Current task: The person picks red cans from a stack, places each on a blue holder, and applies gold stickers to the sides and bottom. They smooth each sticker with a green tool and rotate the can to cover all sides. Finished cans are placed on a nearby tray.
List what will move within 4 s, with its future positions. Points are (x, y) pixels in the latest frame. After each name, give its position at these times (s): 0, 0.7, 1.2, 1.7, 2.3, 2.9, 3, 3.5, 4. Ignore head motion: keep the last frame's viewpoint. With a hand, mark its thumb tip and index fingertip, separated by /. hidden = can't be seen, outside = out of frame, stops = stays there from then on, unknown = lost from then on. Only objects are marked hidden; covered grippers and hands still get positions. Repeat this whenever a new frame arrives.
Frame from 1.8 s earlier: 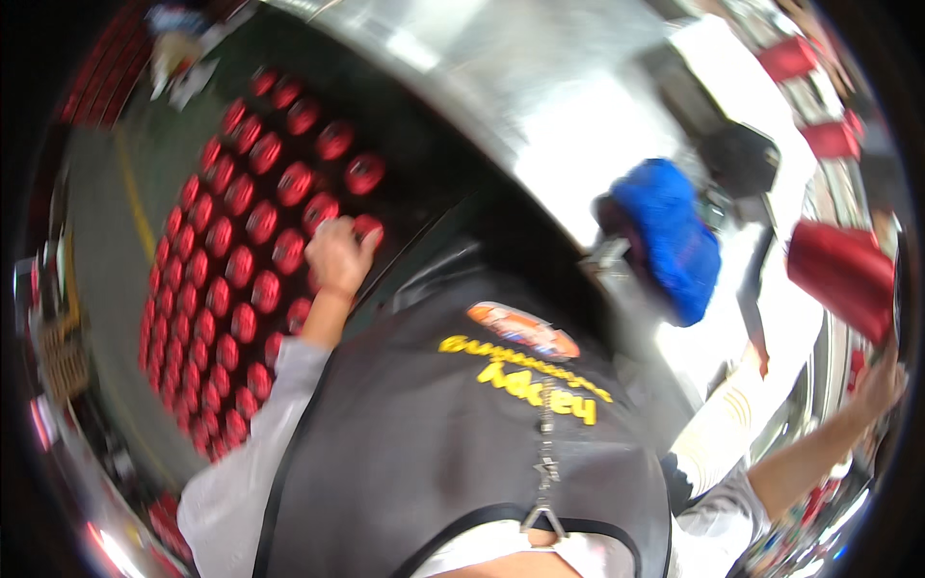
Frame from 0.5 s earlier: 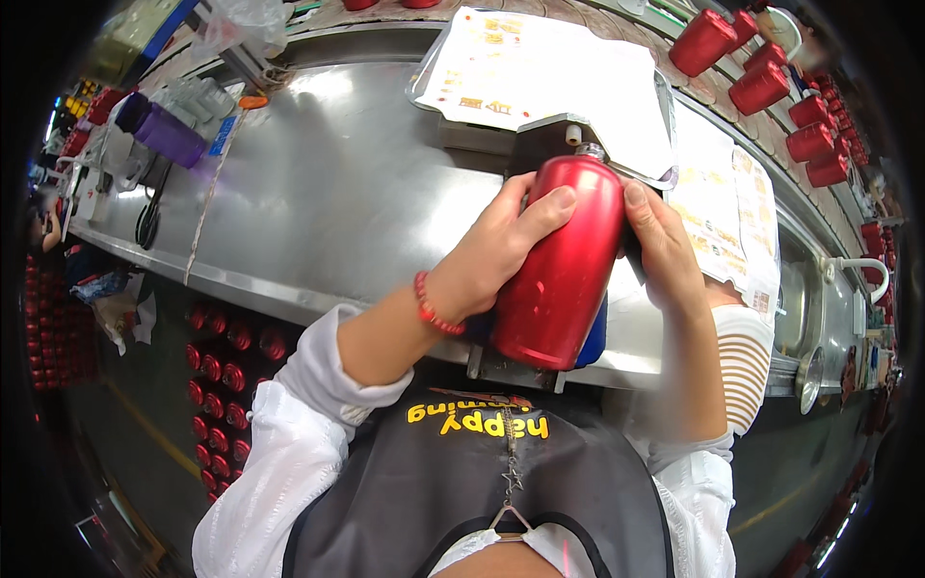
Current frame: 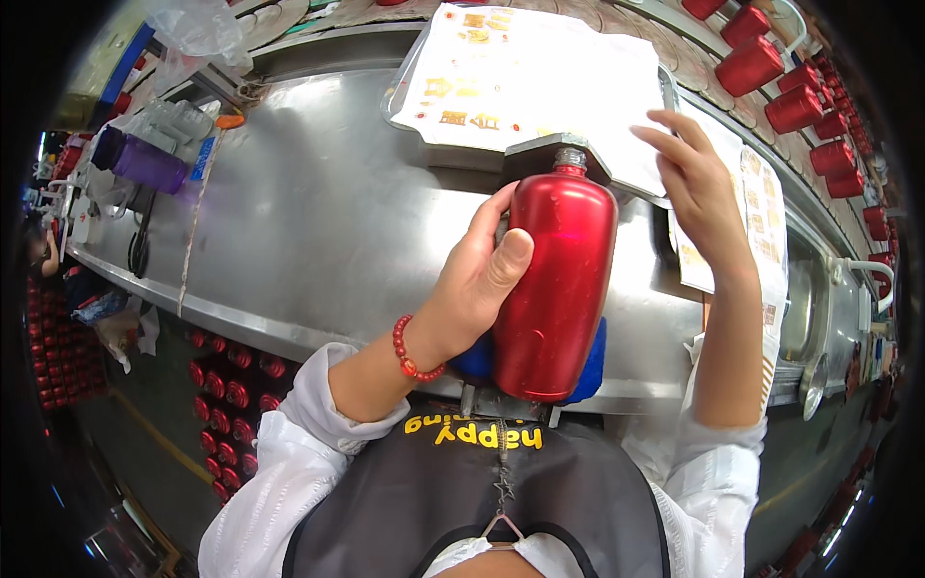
gold Chinese character sticker: hidden hidden (606, 68) (612, 49) (694, 299) (654, 317) (647, 313) (564, 258) (566, 258)
left hand: (524, 233)/(541, 190) (523, 235)/(539, 194) (523, 233)/(535, 198) (538, 327)/(513, 202) (541, 371)/(508, 276) (537, 371)/(496, 262) (543, 374)/(504, 263) (547, 290)/(510, 191) (557, 288)/(518, 190)
right hand: (657, 157)/(632, 129) (578, 114)/(550, 102) (605, 48)/(612, 36) (624, 30)/(632, 25) (723, 279)/(735, 277) (671, 317)/(684, 308) (660, 315)/(673, 302) (581, 206)/(595, 201) (585, 212)/(600, 208)

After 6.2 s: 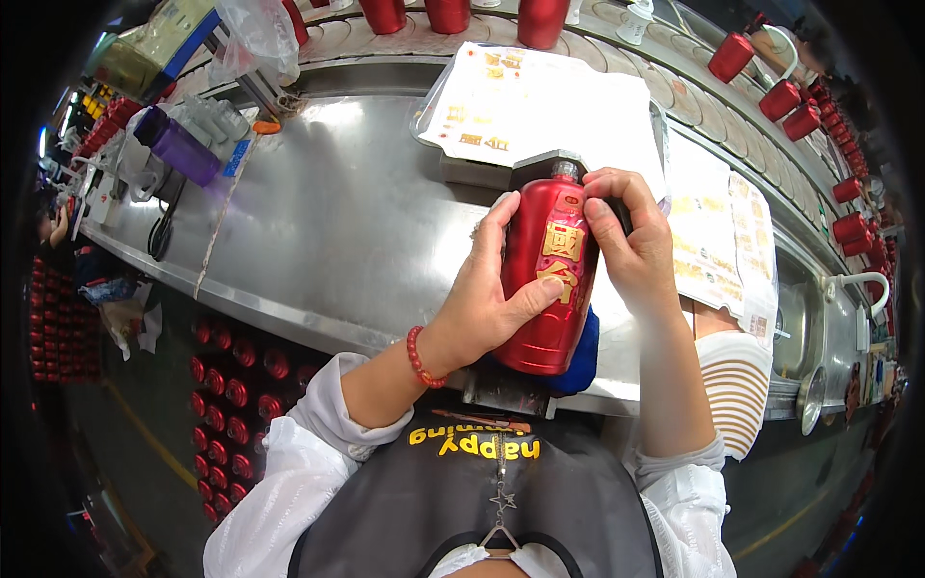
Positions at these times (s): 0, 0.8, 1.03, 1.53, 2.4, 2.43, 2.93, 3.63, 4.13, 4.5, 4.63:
green squeegee: hidden hidden hidden hidden hidden hidden (592, 252) (615, 274) (599, 273) stops
left hand: (557, 282)/(519, 203) (555, 195)/(540, 180) (559, 193)/(544, 181) (561, 189)/(547, 180) (558, 191)/(578, 175) (557, 187)/(577, 171) (526, 268)/(542, 229) (553, 230)/(539, 179) (535, 232)/(533, 175) (537, 276)/(573, 223) (539, 275)/(575, 225)
right hand: (590, 202)/(589, 188) (575, 247)/(600, 202) (576, 249)/(602, 203) unknown

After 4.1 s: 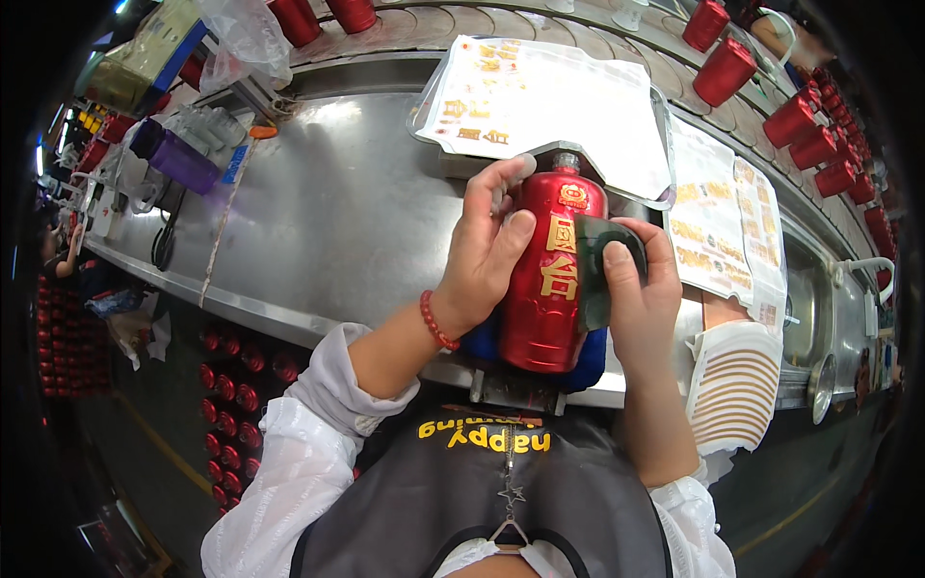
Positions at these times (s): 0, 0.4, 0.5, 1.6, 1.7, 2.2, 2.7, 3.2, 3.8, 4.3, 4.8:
red bottle: (552, 270) (552, 271) (552, 271) (553, 266) (548, 266) (552, 267) (555, 271) (568, 265) (572, 254) (557, 267) (553, 272)
gold Chinese character sticker: (564, 246) (564, 248) (561, 248) (575, 220) (571, 233) (563, 233) (551, 238) (542, 245) (534, 255) (563, 241) (564, 252)
gold dragon band sticker: hidden hidden hidden hidden hidden hidden hidden (693, 192) (696, 168) (726, 166) (685, 270)
green squeegee: (604, 266) (611, 268) (609, 270) (544, 267) (577, 338) (602, 299) (621, 313) hidden hidden hidden hidden
left hand: (537, 228)/(532, 168) (541, 272)/(575, 216) (542, 272)/(578, 218) (548, 359)/(522, 250) (550, 362)/(515, 249) (546, 363)/(513, 250) (551, 312)/(587, 231) (559, 325)/(580, 269) (549, 333)/(573, 287) (559, 360)/(590, 309) (581, 252)/(611, 215)
right hand: (611, 244)/(612, 226) (623, 249)/(613, 237) (622, 249)/(610, 238) (583, 280)/(571, 260) (584, 308)/(566, 293) (605, 279)/(601, 268) (630, 299)/(631, 277) (724, 188)/(734, 161) (715, 138)/(719, 130) (754, 153)/(767, 153) (757, 255)/(776, 262)

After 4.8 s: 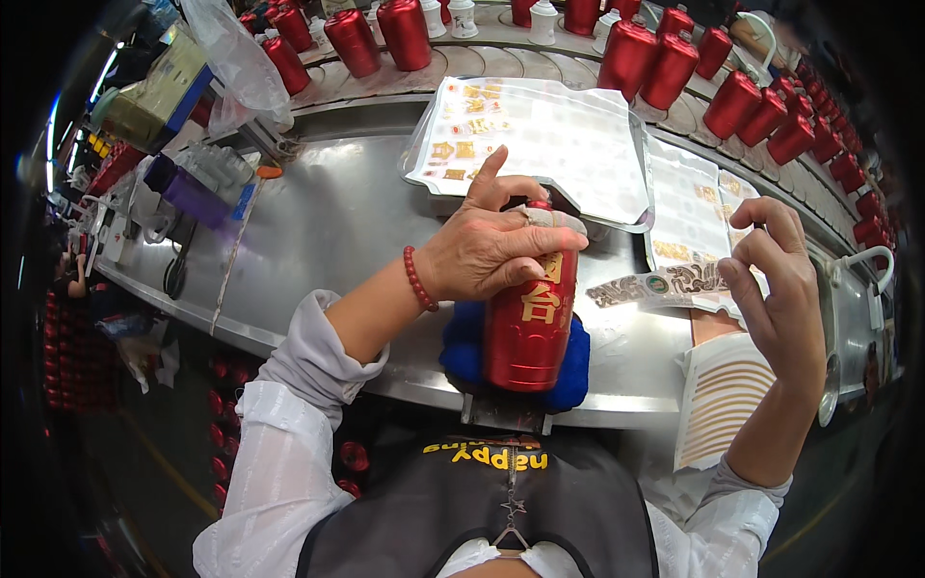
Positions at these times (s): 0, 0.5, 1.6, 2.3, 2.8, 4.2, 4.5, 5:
gold Chinese character sticker: (545, 277) (546, 267) (544, 264) (544, 264) (544, 264) (560, 259) (563, 261) (527, 258)
gold dragon band sticker: (655, 285) (653, 298) (539, 340) (539, 335) (531, 336) (546, 331) (547, 333) (524, 335)
left hand: (550, 276)/(582, 239) (589, 323)/(615, 233) (499, 332)/(480, 341) (498, 333)/(479, 332) (517, 357)/(484, 265) (519, 369)/(498, 309) (524, 376)/(493, 309) (529, 376)/(485, 293)
right hand: (726, 262)/(747, 266) (702, 296)/(736, 298) (603, 335)/(618, 344) (605, 325)/(612, 326) (555, 393)/(550, 357) (567, 372)/(566, 333) (568, 374)/(567, 336) (552, 381)/(557, 337)

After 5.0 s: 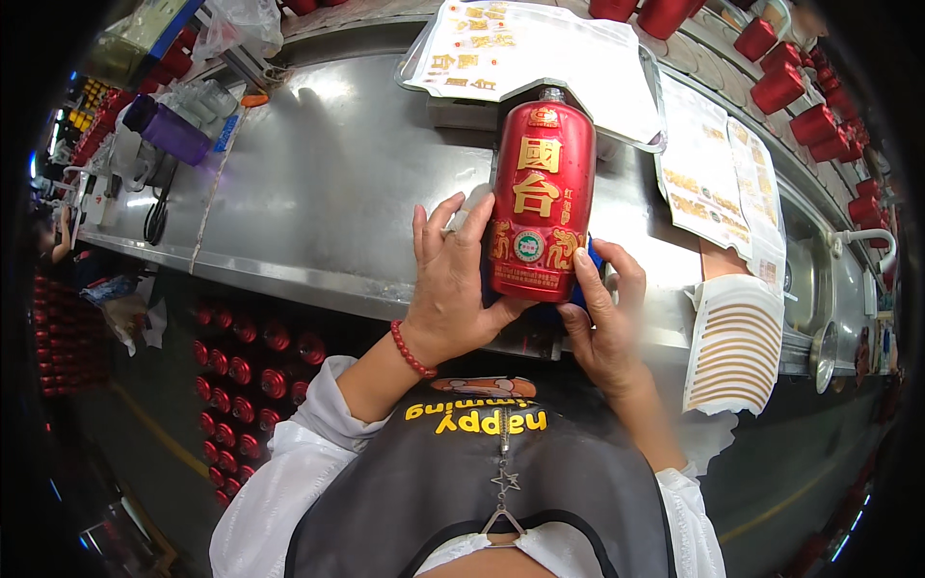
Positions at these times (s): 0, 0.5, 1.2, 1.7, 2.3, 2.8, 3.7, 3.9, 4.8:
red bottle: (541, 199) (542, 200) (539, 198) (542, 197) (539, 199) (539, 196) (540, 199) (542, 200) (547, 164)
gold Chinese character sticker: (538, 163) (516, 161) hidden hidden (506, 161) (546, 164) (586, 175) hidden hidden
green squeegee: hidden hidden (612, 267) (573, 252) (570, 250) (576, 256) (584, 267) (592, 263) (498, 218)
left hand: (537, 298)/(490, 201) (541, 305)/(490, 191) (529, 299)/(493, 199) (533, 306)/(526, 212) (521, 288)/(490, 188) (533, 291)/(490, 179) (534, 292)/(489, 177) (536, 292)/(499, 176) (528, 287)/(494, 196)
right hand: (560, 306)/(570, 253) (588, 295)/(599, 247) (630, 245)/(623, 232) (590, 232)/(594, 215) (584, 274)/(586, 245) (563, 305)/(553, 279) (594, 241)/(593, 230) (604, 239)/(601, 227) (508, 224)/(514, 182)

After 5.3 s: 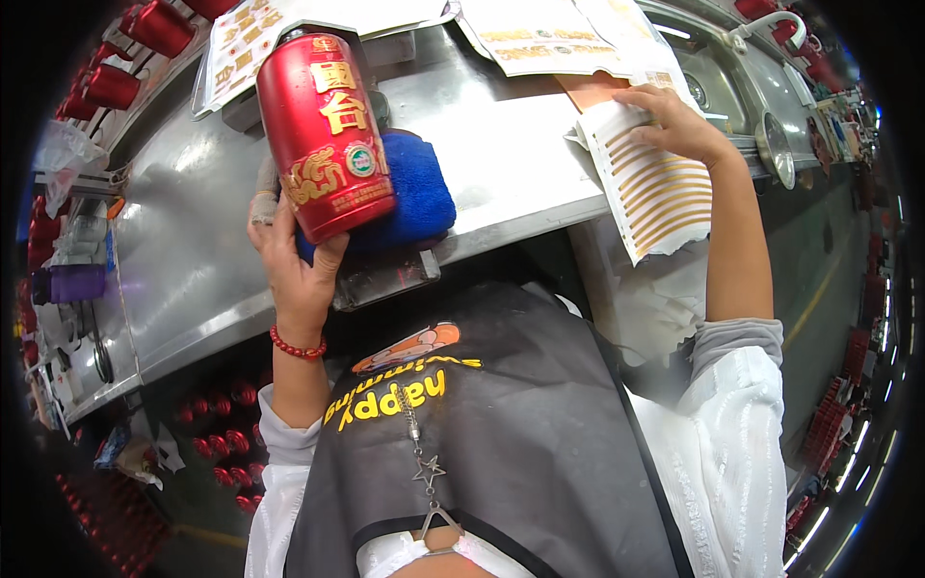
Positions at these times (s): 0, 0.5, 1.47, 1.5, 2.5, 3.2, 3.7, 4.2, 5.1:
red bottle: (327, 136) (322, 134) (280, 149) (280, 149) (280, 149) (280, 149) (294, 141) (299, 129) (307, 132)
thin gold strip sticker: (632, 127) (617, 93) (384, 217) (383, 215) (375, 208) (379, 212) (389, 207) (415, 197) (390, 211)
left hand: (353, 233)/(298, 174) (348, 234)/(297, 179) (355, 234)/(339, 236) (351, 232)/(337, 236) (350, 212)/(295, 201) (343, 217)/(300, 203) (361, 263)/(363, 257) (373, 237)/(379, 217) (344, 249)/(342, 241)
right hand: (643, 132)/(621, 103) (629, 100)/(634, 100) (410, 215)/(412, 203) (408, 210)/(413, 198) (391, 205)/(412, 193) (397, 203)/(428, 191) (405, 198)/(425, 194) (418, 195)/(440, 188) (433, 193)/(461, 187)

